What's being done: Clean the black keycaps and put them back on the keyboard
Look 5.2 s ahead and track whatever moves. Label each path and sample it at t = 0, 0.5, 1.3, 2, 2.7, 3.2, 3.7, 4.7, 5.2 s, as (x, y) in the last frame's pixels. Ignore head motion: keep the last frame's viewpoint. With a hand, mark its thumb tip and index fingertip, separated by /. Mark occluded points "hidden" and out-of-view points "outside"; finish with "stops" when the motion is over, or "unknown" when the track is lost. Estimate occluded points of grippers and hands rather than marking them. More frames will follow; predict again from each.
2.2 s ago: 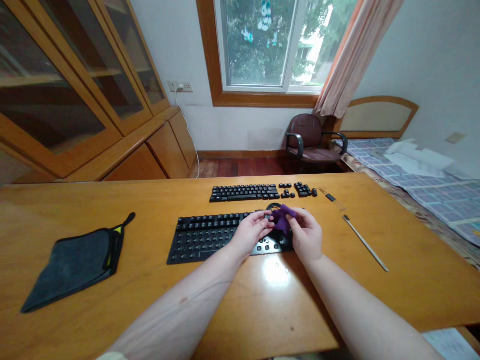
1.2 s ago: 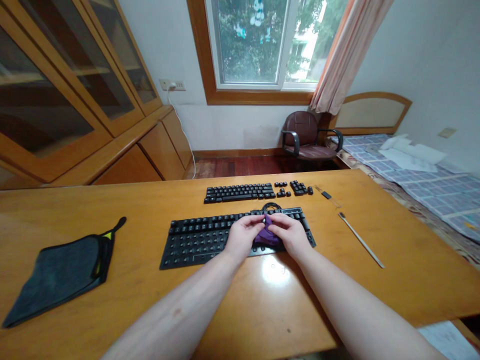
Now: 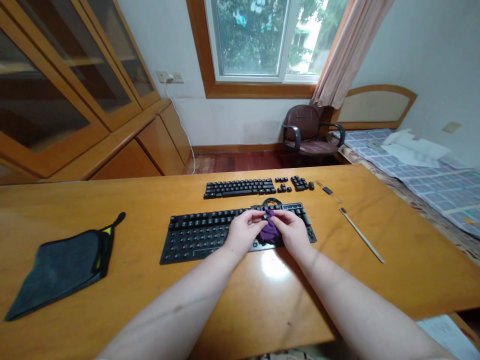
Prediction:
purple cleaning cloth: (270, 229) (268, 229) (269, 230) (270, 230) (273, 231) (275, 228) (283, 225) (317, 220) (310, 215)
black keycap: (266, 215) (265, 214) (267, 219) (268, 218) (270, 221) (270, 221) (278, 213) (300, 212) (300, 213)
left hand: (266, 223)/(265, 215) (266, 220)/(265, 212) (269, 224)/(264, 219) (269, 225)/(264, 218) (269, 228)/(270, 222) (271, 228)/(270, 221) (267, 223)/(266, 213) (275, 243)/(273, 218) (275, 242)/(273, 219)
right hand: (271, 218)/(270, 214) (271, 220)/(270, 213) (272, 220)/(271, 220) (272, 219)/(271, 218) (271, 220)/(271, 221) (274, 215)/(274, 219) (282, 215)/(278, 208) (302, 218)/(299, 214) (303, 219)/(299, 217)

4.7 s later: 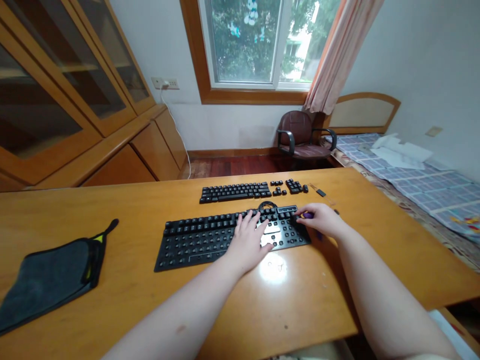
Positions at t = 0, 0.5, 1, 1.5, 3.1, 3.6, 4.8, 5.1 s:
purple cleaning cloth: (311, 222) (305, 216) hidden hidden hidden (285, 246) (265, 240) (264, 244)
left hand: (271, 246)/(269, 221) (271, 245)/(268, 221) (271, 245)/(269, 221) (271, 244)/(268, 221) (273, 246)/(268, 222) (267, 233)/(266, 217) (261, 229)/(261, 224) (262, 230)/(263, 226)
right hand: (297, 220)/(295, 216) (298, 221)/(294, 219) (298, 221)/(296, 223) (299, 226)/(296, 227) unknown

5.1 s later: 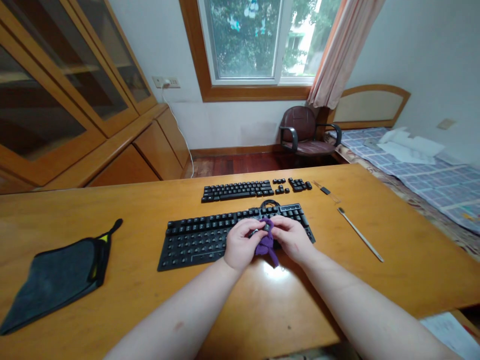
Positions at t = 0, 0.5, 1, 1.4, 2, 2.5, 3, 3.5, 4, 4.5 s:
purple cleaning cloth: (267, 244) (270, 245) (268, 249) (267, 248) (267, 247) (267, 247) (268, 247) (267, 246) (270, 246) (278, 242)
black keycap: (267, 227) (269, 226) (266, 222) (264, 222) (265, 223) (266, 224) (267, 223) (266, 224) (265, 226) (277, 219)
left hand: (264, 230)/(265, 226) (265, 230)/(267, 223) (264, 226)/(264, 220) (262, 224)/(264, 216) (264, 227)/(263, 222) (264, 228)/(264, 223) (264, 227)/(267, 220) (262, 232)/(266, 216) stops
right hand: (270, 230)/(267, 226) (269, 229)/(267, 227) (269, 227)/(267, 225) (269, 227)/(268, 225) (271, 226)/(267, 221) (271, 227)/(268, 225) (272, 224)/(271, 223) (269, 229)/(268, 222) (268, 229)/(269, 224) (281, 224)/(280, 223)

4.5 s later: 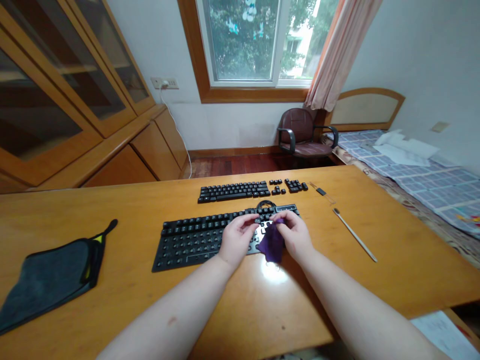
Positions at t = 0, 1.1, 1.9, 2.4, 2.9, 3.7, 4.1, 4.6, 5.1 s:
purple cleaning cloth: (272, 242) (312, 232) hidden hidden hidden (322, 246) (309, 199) (301, 196) (303, 196)
black keycap: (271, 219) (293, 209) (288, 217) (288, 220) (289, 217) hidden hidden hidden hidden
right hand: (276, 224)/(274, 223) (296, 211)/(295, 207) (291, 222)/(288, 218) (290, 222)/(290, 224) (288, 221)/(289, 226) (301, 203)/(304, 208) (291, 178)/(297, 179) (285, 180)/(290, 179) (286, 180)/(293, 179)

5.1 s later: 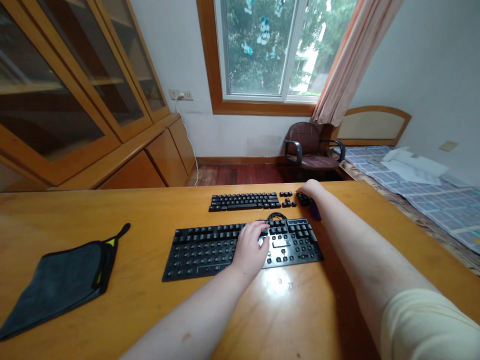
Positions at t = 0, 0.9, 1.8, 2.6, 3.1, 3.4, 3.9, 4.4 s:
purple cleaning cloth: (314, 210) (296, 261) (277, 250) (278, 251) stops
black keycap: hidden (275, 223) (269, 230) (269, 228) (269, 228) (269, 230) stops
left hand: (265, 238)/(269, 228) (274, 242)/(273, 224) (267, 234)/(269, 226) (265, 232)/(267, 228) (267, 235)/(269, 226) stops
right hand: (296, 192)/(303, 192) (279, 224)/(282, 228) (275, 234)/(274, 225) (277, 231)/(272, 225) (273, 233)/(270, 228) (274, 232)/(272, 228) (273, 237)/(271, 234) (275, 235)/(274, 235)

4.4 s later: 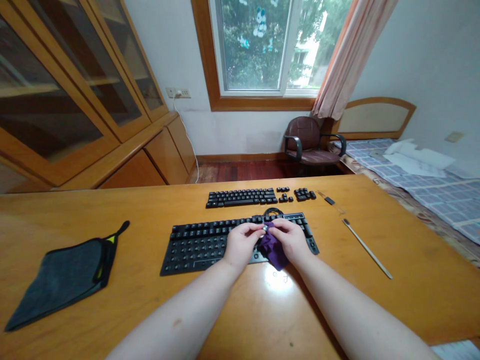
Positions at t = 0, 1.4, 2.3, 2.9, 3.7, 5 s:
purple cleaning cloth: (273, 248) (275, 250) (274, 248) (274, 248) (276, 249) (323, 228)
black keycap: (265, 228) (267, 229) (267, 225) (265, 229) (267, 228) (309, 212)
left hand: (263, 231)/(263, 227) (264, 231)/(265, 227) (265, 232)/(266, 222) (261, 236)/(266, 227) (263, 235)/(267, 230) (272, 244)/(279, 240)
right hand: (269, 229)/(268, 229) (269, 231)/(269, 230) (271, 228)/(269, 226) (266, 232)/(269, 225) (269, 229)/(270, 219) (309, 218)/(308, 210)

